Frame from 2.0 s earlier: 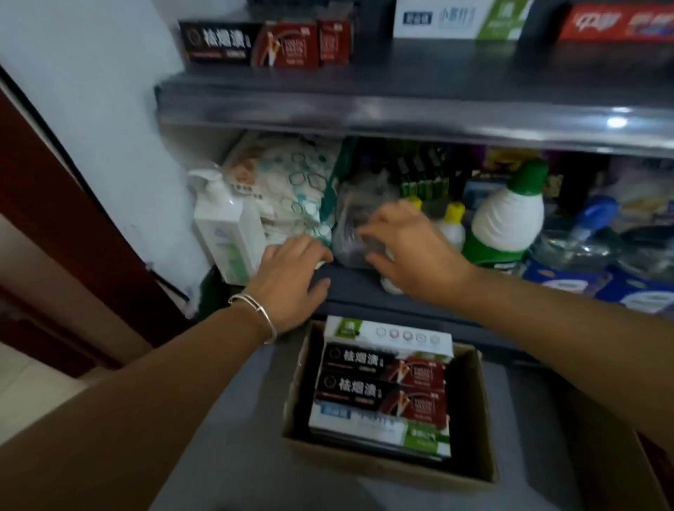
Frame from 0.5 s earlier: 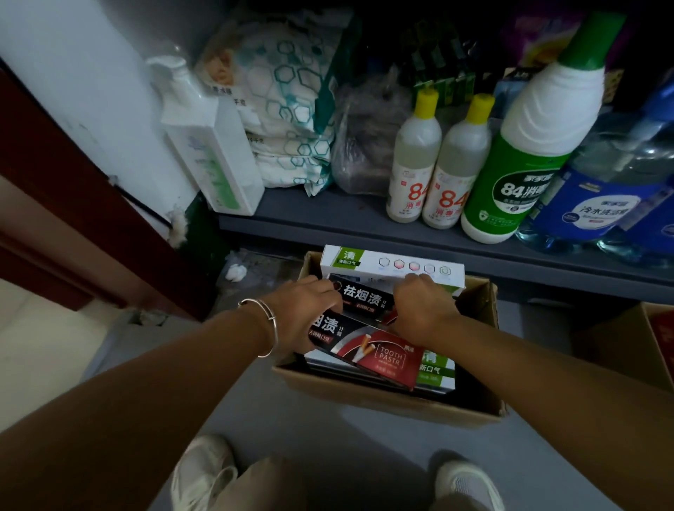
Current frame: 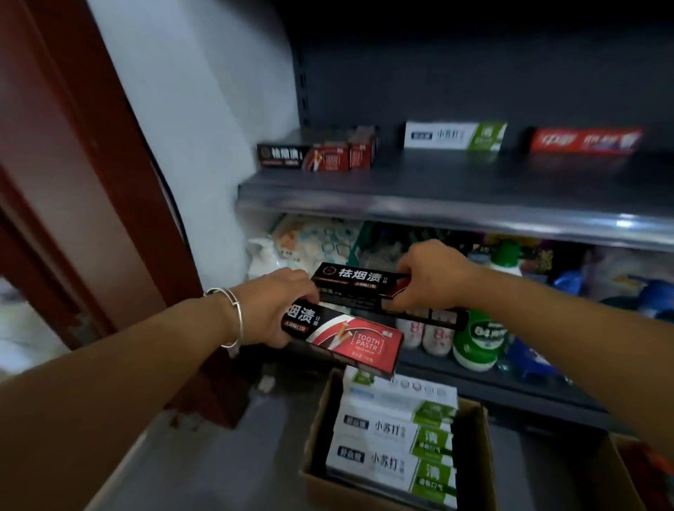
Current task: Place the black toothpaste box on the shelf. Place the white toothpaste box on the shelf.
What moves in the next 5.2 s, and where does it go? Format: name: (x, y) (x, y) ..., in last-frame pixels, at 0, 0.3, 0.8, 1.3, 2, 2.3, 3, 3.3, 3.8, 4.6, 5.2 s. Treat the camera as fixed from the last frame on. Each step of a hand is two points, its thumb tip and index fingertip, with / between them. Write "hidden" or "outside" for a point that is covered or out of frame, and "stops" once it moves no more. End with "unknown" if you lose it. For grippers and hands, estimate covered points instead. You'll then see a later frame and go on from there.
black and red toothpaste box: (384, 293) (372, 182) (336, 116) (327, 137) (321, 152) (321, 152) (338, 153) stops
black and red toothpaste box: (337, 333) (310, 235) (299, 163) (293, 162) (296, 167) (301, 170) (288, 166) stops
white and green toothpaste box: (400, 392) (400, 392) (400, 392) (400, 392) (400, 392) (400, 392) (400, 392) (400, 392) (400, 392) (413, 381) (411, 389)
left hand: (293, 332)/(314, 298) (272, 245)/(293, 210) (272, 172)/(284, 143) (270, 168)/(277, 143) (277, 174)/(280, 147) (287, 169)/(288, 147) (372, 211)/(372, 191) (451, 299)/(447, 276) (423, 386)/(422, 363) (396, 473)/(403, 438) (381, 475)/(396, 437)
right hand: (381, 300)/(406, 287) (366, 197)/(394, 185) (358, 140)/(364, 107) (350, 155)/(348, 125) (354, 167)/(344, 133) (355, 162)/(334, 122) (408, 204)/(392, 178) (497, 299)/(475, 276) (445, 407)/(439, 373) (433, 396)/(435, 372) (434, 403)/(434, 377)

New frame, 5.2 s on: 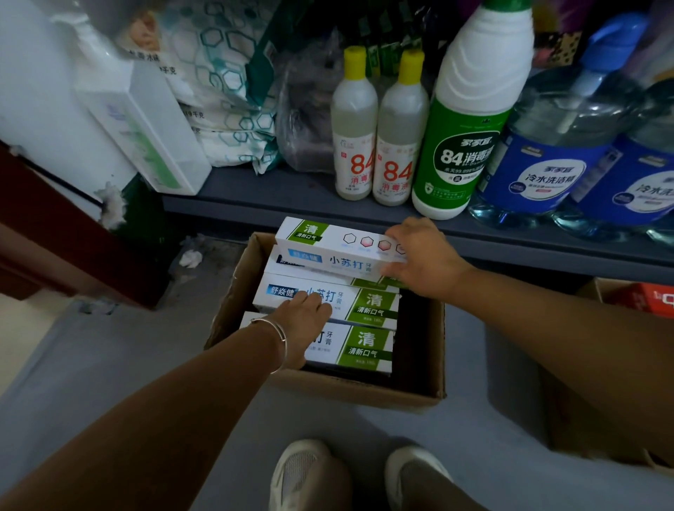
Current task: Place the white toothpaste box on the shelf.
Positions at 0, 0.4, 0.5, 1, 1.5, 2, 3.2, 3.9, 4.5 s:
white and green toothpaste box: (348, 250) (354, 199) (357, 153) outside outside outside outside stops
white and green toothpaste box: (320, 341) (329, 295) (326, 258) hidden outside outside outside outside outside
left hand: (310, 348)/(331, 307) (313, 309)/(342, 254) (311, 282)/(341, 223) outside outside outside outside outside outside
right hand: (376, 265)/(381, 233) (391, 209)/(399, 177) (403, 167)/(414, 139) outside outside outside outside outside outside

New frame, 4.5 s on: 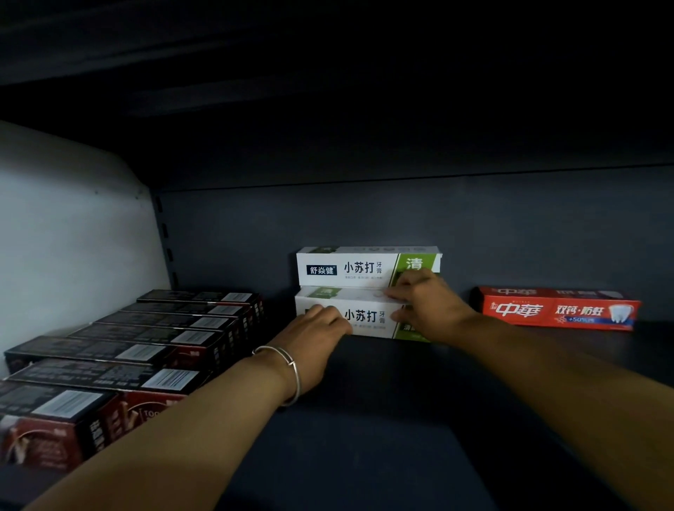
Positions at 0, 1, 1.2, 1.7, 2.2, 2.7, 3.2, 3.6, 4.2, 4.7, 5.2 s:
white and green toothpaste box: (366, 314) (364, 310) (366, 306) (366, 300) stops
white and green toothpaste box: outside outside outside outside outside outside outside outside hidden (504, 470) (421, 301)
white and green toothpaste box: outside outside outside outside outside outside outside outside hidden outside (391, 422)
left hand: (320, 340)/(359, 320) (330, 340)/(350, 323) (329, 357)/(344, 337) outside outside outside outside outside unknown
right hand: (390, 310)/(381, 283) (388, 312)/(379, 287) (366, 340)/(362, 310) outside outside outside outside outside unknown

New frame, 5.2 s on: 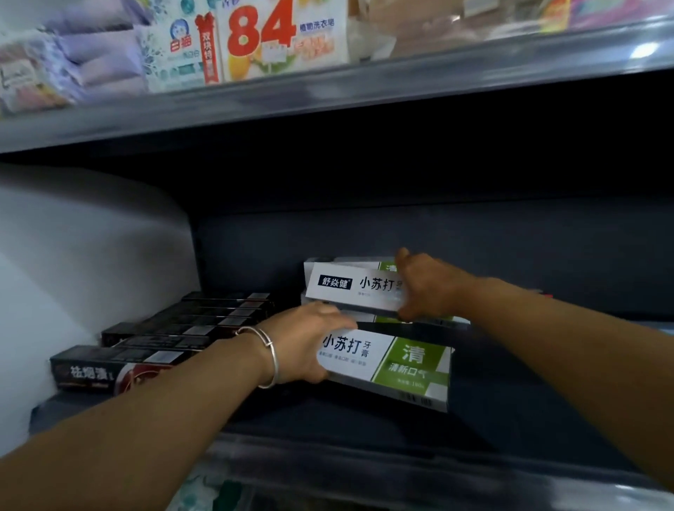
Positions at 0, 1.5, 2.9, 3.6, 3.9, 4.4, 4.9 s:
white and green toothpaste box: (385, 291) (352, 311) stops
white and green toothpaste box: (363, 358) (336, 345) (348, 325) (350, 321) (347, 323) (337, 436) (337, 436)
left hand: (335, 364)/(359, 328) (320, 355)/(344, 314) (317, 342)/(351, 321) (315, 343)/(349, 327) (312, 340)/(344, 325) outside outside
right hand: (397, 314)/(392, 265) (366, 311)/(359, 298) (362, 327)/(345, 314) (369, 320)/(353, 312) (369, 317)/(347, 297) outside/(306, 480) outside

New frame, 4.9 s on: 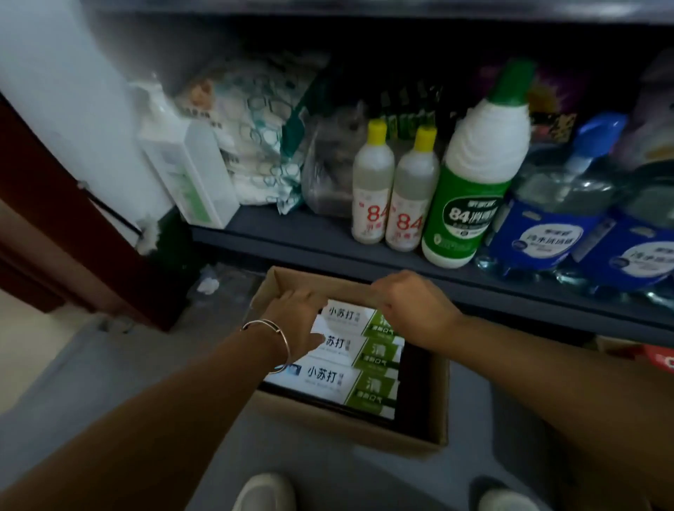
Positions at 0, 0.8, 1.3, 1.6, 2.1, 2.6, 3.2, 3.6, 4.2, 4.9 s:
white and green toothpaste box: (339, 345) (344, 350) (351, 343) (358, 314) (354, 294) (385, 66) outside outside outside outside
white and green toothpaste box: hidden hidden hidden (341, 354) (332, 357) (351, 205) outside outside outside outside
left hand: (325, 335)/(327, 296) (322, 359)/(323, 316) (343, 362)/(343, 357) (319, 389)/(342, 352) (319, 370)/(341, 331) (337, 221)/(377, 153) outside outside outside outside
right hand: (387, 303)/(373, 299) (410, 382)/(399, 326) (398, 365)/(403, 351) (390, 346)/(402, 329) (388, 326)/(398, 304) (462, 131)/(490, 92) outside outside outside outside

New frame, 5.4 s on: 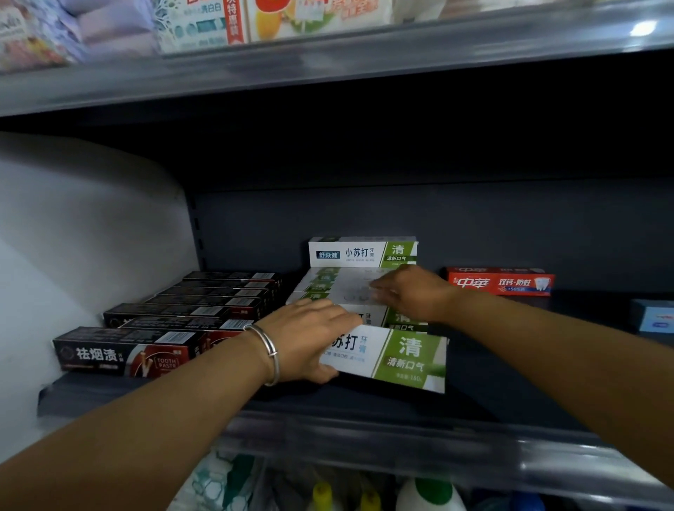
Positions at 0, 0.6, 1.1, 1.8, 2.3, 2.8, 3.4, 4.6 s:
white and green toothpaste box: (360, 351) (357, 336) (353, 329) (356, 354) hidden hidden hidden hidden
left hand: (348, 364)/(370, 313) (329, 370)/(359, 347) (336, 344)/(369, 332) (310, 481)/(314, 450) outside outside outside outside
right hand: (365, 295)/(369, 293) (375, 334)/(359, 306) (368, 323)/(355, 300) (366, 448)/(346, 411) outside outside outside outside

